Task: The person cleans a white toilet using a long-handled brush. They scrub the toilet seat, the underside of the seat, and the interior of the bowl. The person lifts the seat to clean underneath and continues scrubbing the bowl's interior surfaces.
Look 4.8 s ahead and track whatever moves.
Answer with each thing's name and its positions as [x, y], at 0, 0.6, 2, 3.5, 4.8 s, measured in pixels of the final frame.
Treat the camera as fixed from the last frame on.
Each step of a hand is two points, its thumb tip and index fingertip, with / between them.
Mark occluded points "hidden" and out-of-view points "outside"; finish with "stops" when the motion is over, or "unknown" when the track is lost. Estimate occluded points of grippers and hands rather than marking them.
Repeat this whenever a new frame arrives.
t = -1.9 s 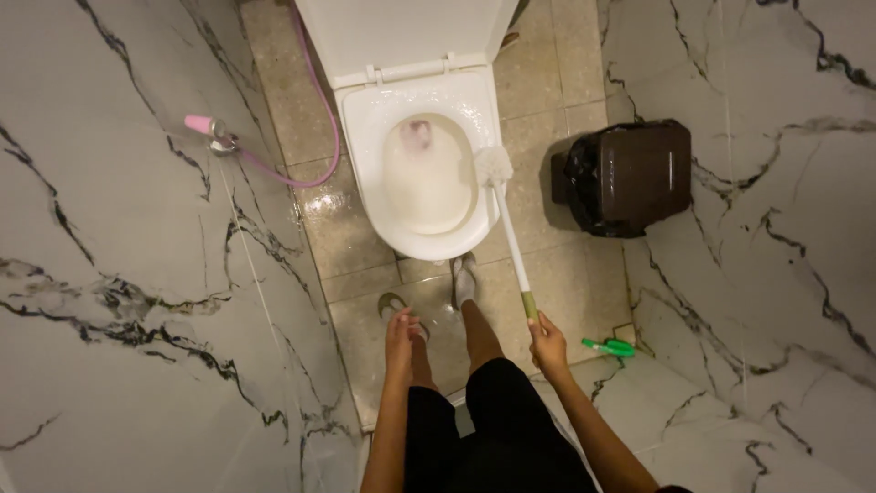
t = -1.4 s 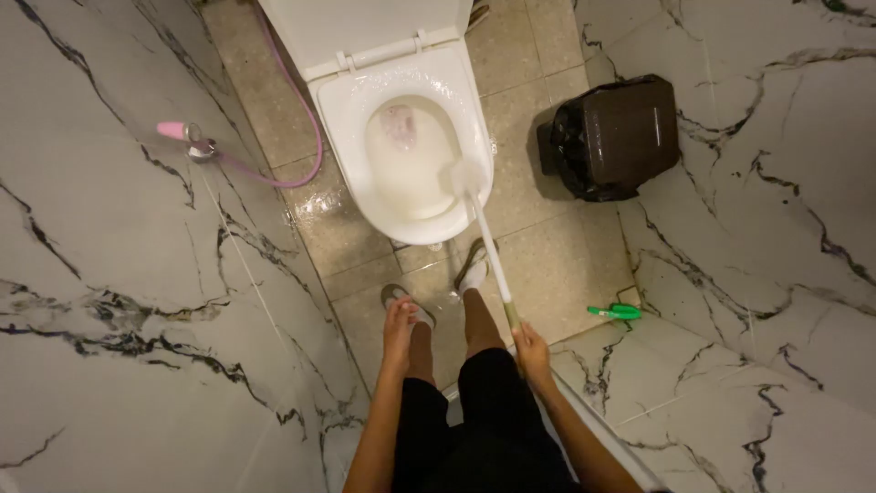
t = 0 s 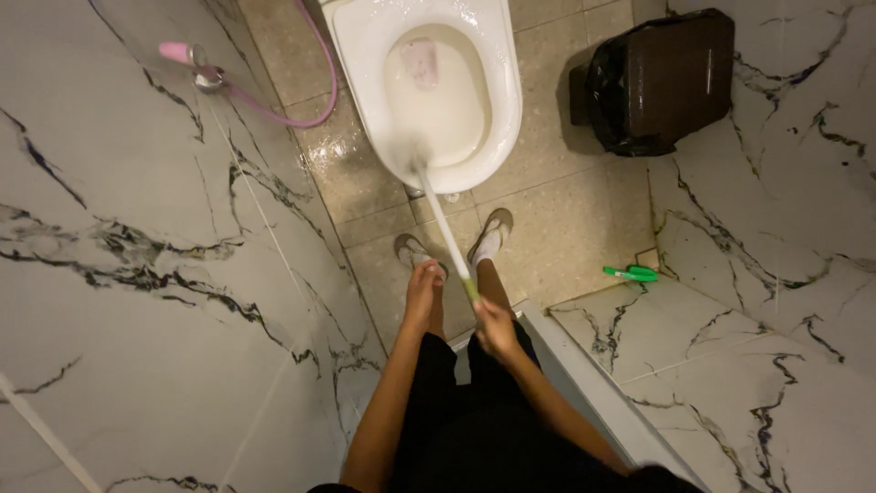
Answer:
white toilet brush with long green-grip handle: [449, 236] [466, 239] [491, 86] [463, 148] [521, 142]
left hand: [432, 268]/[437, 261] [422, 266]/[428, 259] [405, 219]/[410, 213] [414, 223]/[419, 219] [407, 233]/[413, 229]
right hand: [478, 305]/[472, 302] [508, 308]/[504, 307] [493, 162]/[490, 161] [507, 209]/[506, 202] [549, 206]/[559, 211]

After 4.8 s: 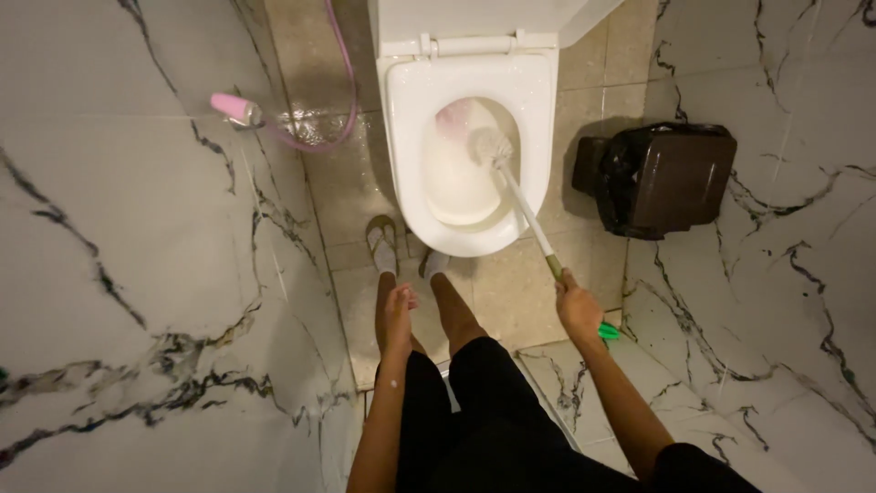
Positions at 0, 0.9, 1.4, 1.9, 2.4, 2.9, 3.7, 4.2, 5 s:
white toilet brush with long green-grip handle: [528, 214] [490, 204] [465, 263] [500, 238] [460, 173] [510, 244] [443, 202] [446, 216] [489, 205]
left hand: [403, 288]/[408, 283] [363, 360]/[360, 359] [331, 433]/[334, 428] [338, 439]/[341, 432] [350, 354]/[349, 348] [399, 313]/[399, 302] [392, 320]/[392, 310] [393, 321]/[392, 311] [386, 317]/[386, 307]
right hand: [546, 284]/[552, 288] [511, 272]/[519, 262] [486, 332]/[483, 328] [503, 308]/[496, 313] [468, 213]/[463, 224] [536, 316]/[542, 307] [462, 266]/[463, 258] [457, 289]/[466, 273] [497, 265]/[485, 258]

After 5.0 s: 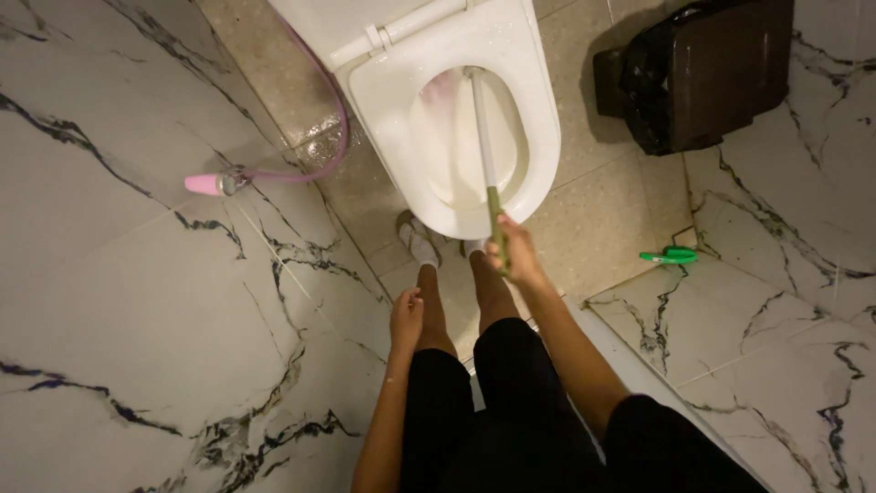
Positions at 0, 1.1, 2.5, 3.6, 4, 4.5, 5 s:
white toilet brush with long green-grip handle: [487, 162] [467, 143] [474, 217] [478, 162] [538, 203] [484, 193] [472, 158]
left hand: [420, 299]/[417, 289] [422, 303]/[420, 294] [418, 306]/[415, 297] [424, 308]/[423, 299] [425, 306]/[424, 298] [436, 296]/[434, 288] [439, 293]/[437, 283]
right hand: [512, 223]/[498, 219] [491, 195]/[492, 181] [520, 277]/[521, 261] [527, 225]/[524, 207] [618, 235]/[607, 211] [552, 253]/[547, 228] [516, 217]/[519, 195]

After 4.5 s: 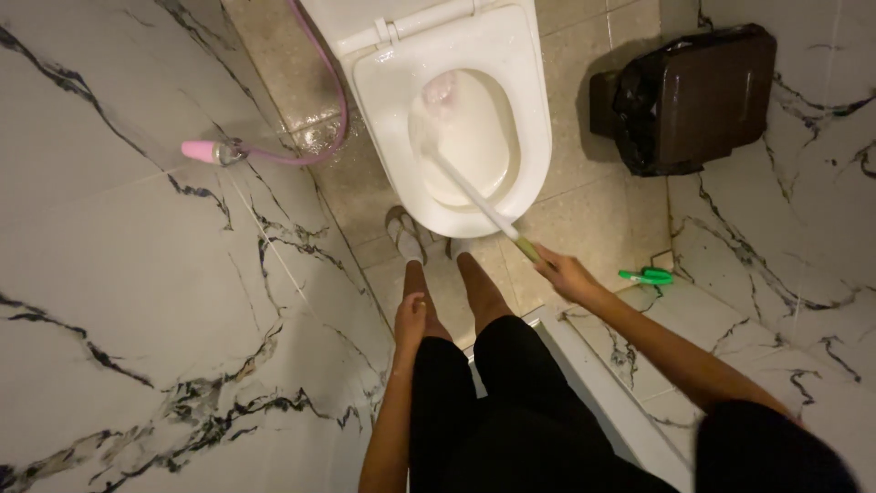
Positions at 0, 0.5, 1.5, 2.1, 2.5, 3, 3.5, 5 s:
white toilet brush with long green-grip handle: [479, 201] [469, 168] [479, 239] [451, 235] [454, 217] [451, 163] [452, 167] [473, 211]
left hand: [424, 301]/[421, 292] [427, 297]/[426, 288] [494, 287]/[491, 281] [422, 299]/[423, 267] [417, 272]/[423, 245] [449, 223]/[436, 193] [457, 218]/[441, 192] [477, 265]/[463, 235]
right hand: [540, 264]/[536, 240] [507, 228]/[512, 207] [522, 314]/[522, 289] [510, 311]/[505, 291] [501, 305]/[492, 291] [510, 301]/[500, 286] [509, 299]/[500, 286] [527, 290]/[518, 280]

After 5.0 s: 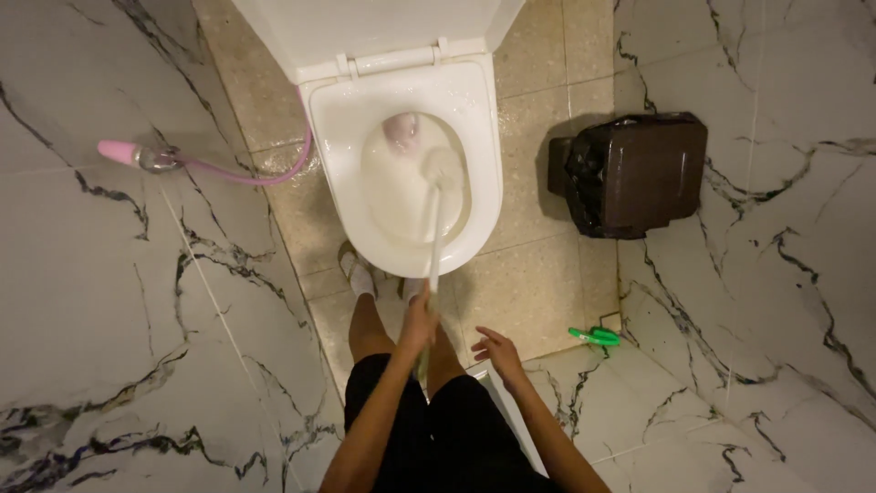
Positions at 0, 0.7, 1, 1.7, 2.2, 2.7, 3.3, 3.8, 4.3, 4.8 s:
white toilet brush with long green-grip handle: [435, 253] [422, 208] [429, 201] [398, 210] [412, 218] [443, 272] [458, 261] [423, 230] [441, 265] [427, 179]
left hand: [435, 307]/[423, 276] [437, 256]/[416, 235] [448, 240]/[430, 224] [355, 323]/[361, 319] [352, 326]/[358, 320] [355, 329]/[360, 323] [369, 332]/[374, 326] [376, 331]/[379, 325] stops
right hand: [484, 338]/[476, 327] [487, 327]/[479, 317] [457, 264]/[445, 268] [415, 275]/[408, 277] [420, 270]/[411, 264] [490, 326]/[487, 311] [492, 319]/[499, 315] [461, 303]/[460, 289] [482, 328]/[481, 315] [445, 225]/[445, 227]

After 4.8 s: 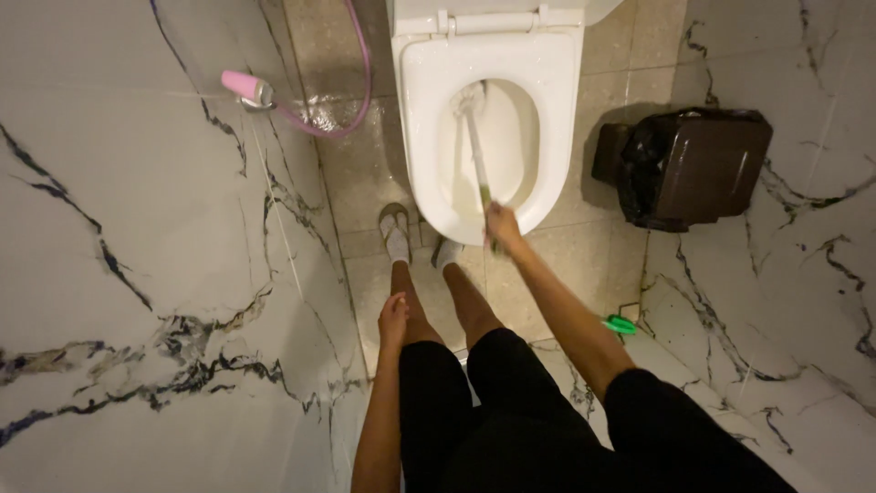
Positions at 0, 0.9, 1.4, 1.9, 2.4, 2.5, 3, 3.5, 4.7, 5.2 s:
white toilet brush with long green-grip handle: [479, 162] [534, 206] [500, 206] [583, 163] [493, 196] [494, 157] [496, 249] [482, 169] [501, 196] [501, 223]
left hand: [403, 299]/[406, 293] [403, 299]/[406, 294] [405, 297]/[407, 292] [411, 299]/[412, 291] [399, 301]/[401, 297] [399, 302]/[401, 297] [403, 297]/[406, 292] [400, 308]/[403, 300] [386, 299]/[386, 293] [385, 302]/[385, 297]
right hand: [491, 209]/[488, 212] [616, 226]/[610, 216] [555, 261]/[552, 249] [647, 225]/[640, 203] [523, 245]/[525, 254] [511, 201]/[508, 208] [530, 318]/[536, 302] [482, 219]/[476, 222] [491, 254]/[483, 254] [508, 284]/[515, 280]

